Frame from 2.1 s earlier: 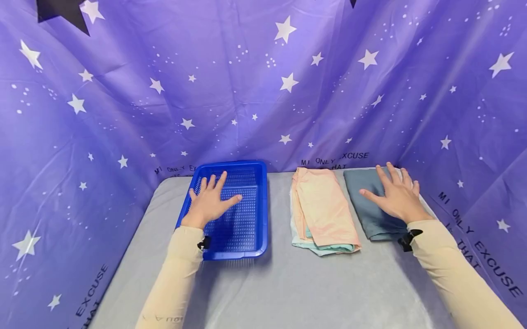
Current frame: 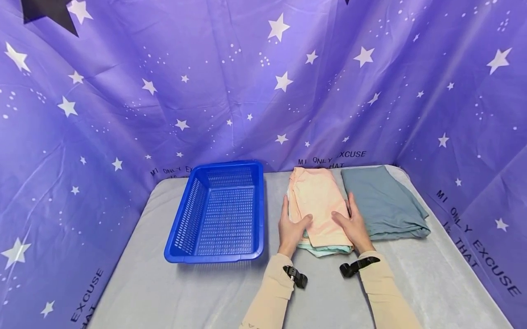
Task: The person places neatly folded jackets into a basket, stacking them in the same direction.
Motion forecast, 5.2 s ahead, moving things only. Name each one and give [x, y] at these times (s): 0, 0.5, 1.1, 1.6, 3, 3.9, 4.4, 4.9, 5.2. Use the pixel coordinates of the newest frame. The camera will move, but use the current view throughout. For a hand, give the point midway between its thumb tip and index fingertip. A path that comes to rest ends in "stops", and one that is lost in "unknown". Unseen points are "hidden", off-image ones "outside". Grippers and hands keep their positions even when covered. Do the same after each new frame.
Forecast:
stack of folded peach and mint jackets: [319, 209] [319, 209] [319, 209] [319, 210] [317, 209] [313, 199] [302, 193] [284, 189] [270, 189]
left hand: [302, 205] [305, 205] [303, 203] [301, 204] [306, 205] [300, 195] [288, 187] [267, 181] [253, 181]
right hand: [347, 202] [342, 203] [343, 203] [345, 205] [341, 205] [338, 194] [326, 188] [307, 183] [293, 182]

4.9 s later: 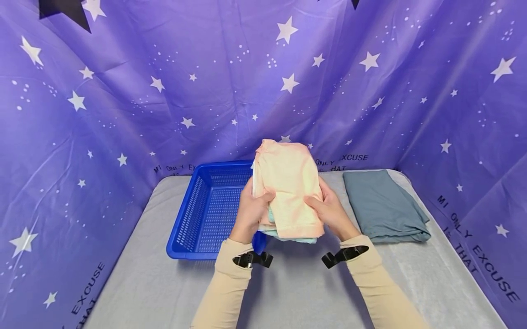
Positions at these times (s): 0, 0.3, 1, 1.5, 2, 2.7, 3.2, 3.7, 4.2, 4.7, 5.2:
stack of folded peach and mint jackets: [287, 189] [274, 189] [246, 193] [234, 199] [233, 203] [233, 203] [232, 207] [232, 211] stops
left hand: [271, 181] [257, 180] [230, 184] [220, 189] [219, 192] [218, 190] [221, 193] [231, 202] [233, 214] [233, 221] [231, 220]
right hand: [310, 184] [297, 182] [268, 185] [255, 189] [253, 192] [252, 190] [253, 194] [250, 208] [246, 224] [249, 244] [252, 248]

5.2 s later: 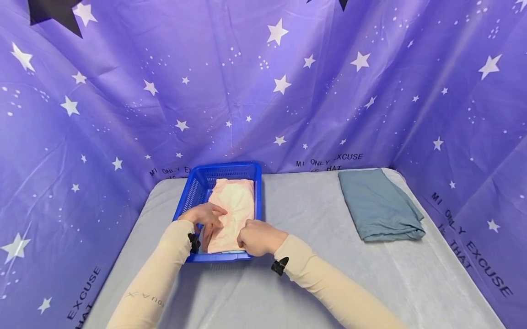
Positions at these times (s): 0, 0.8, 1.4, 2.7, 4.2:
folded gray-blue jacket: [380, 206] [380, 206] [380, 206] [380, 206] [368, 206]
left hand: [227, 221] [223, 185] [278, 190] [359, 213] [360, 215]
right hand: [247, 249] [268, 214] [355, 193] [414, 205] [396, 210]

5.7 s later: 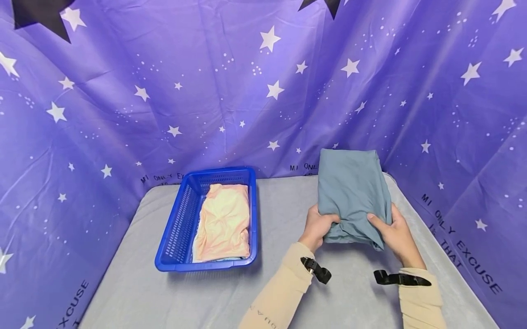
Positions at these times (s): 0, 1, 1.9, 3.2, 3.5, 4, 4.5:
folded gray-blue jacket: [353, 197] [330, 194] [303, 198] [253, 207] [241, 208] [232, 207] [228, 209]
left hand: [344, 215] [318, 209] [291, 208] [238, 217] [227, 216] [215, 214] [213, 213]
right hand: [379, 205] [355, 206] [329, 206] [278, 211] [267, 213] [257, 214] [256, 212]

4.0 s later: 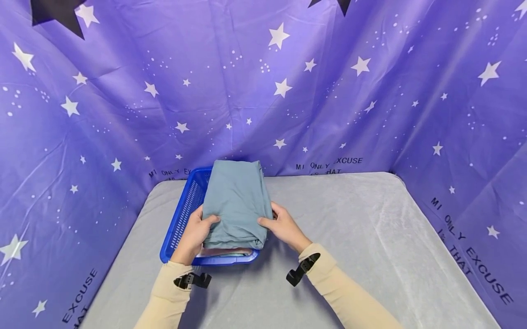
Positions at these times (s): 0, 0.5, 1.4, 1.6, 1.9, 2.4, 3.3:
folded gray-blue jacket: [236, 205] [233, 206] [229, 210] stops
left hand: [220, 210] [217, 210] [214, 212] [211, 210] [219, 214] [221, 221] [221, 222]
right hand: [261, 213] [261, 210] [255, 219] [251, 223] [247, 227] [243, 236] [243, 238]

